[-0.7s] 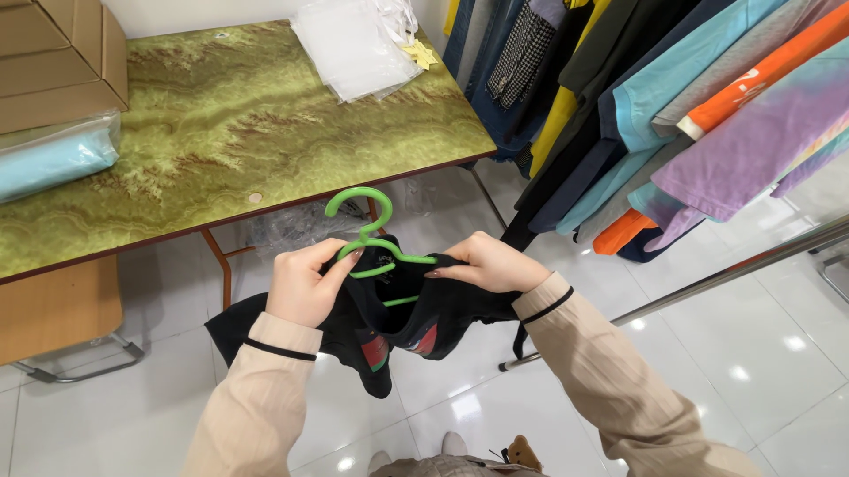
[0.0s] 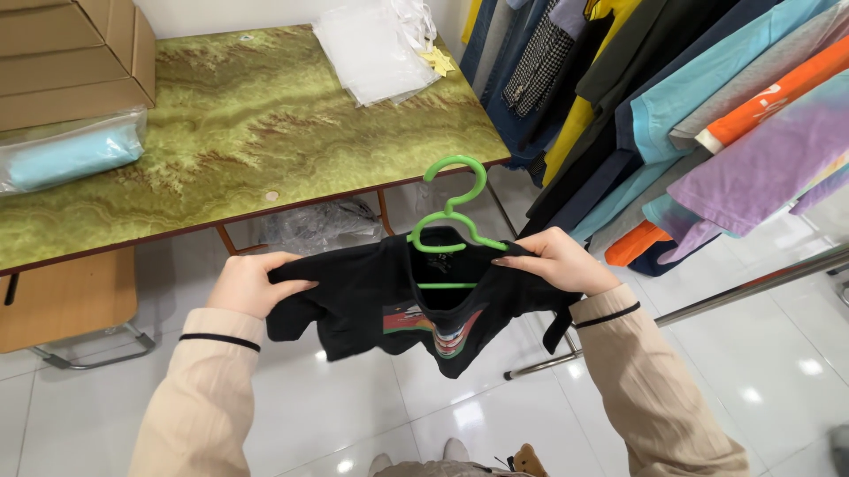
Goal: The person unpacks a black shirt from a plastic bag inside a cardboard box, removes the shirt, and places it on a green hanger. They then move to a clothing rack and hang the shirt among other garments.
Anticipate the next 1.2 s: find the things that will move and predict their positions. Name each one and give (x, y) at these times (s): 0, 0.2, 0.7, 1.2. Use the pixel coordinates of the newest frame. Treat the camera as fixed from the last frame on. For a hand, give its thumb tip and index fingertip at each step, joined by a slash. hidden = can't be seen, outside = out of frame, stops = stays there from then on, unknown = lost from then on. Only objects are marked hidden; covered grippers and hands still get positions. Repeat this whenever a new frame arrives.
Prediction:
black printed shirt: (424, 307) (428, 308) (432, 303) (409, 279)
green plastic hanger: (451, 221) (459, 221) (467, 201) (414, 221)
left hand: (312, 282)/(308, 260) (307, 291)/(302, 276) (319, 264)/(293, 255) (426, 267)/(420, 278)
right hand: (505, 261)/(504, 273) (510, 264)/(512, 278) (503, 272)/(507, 284) (418, 314)/(414, 315)

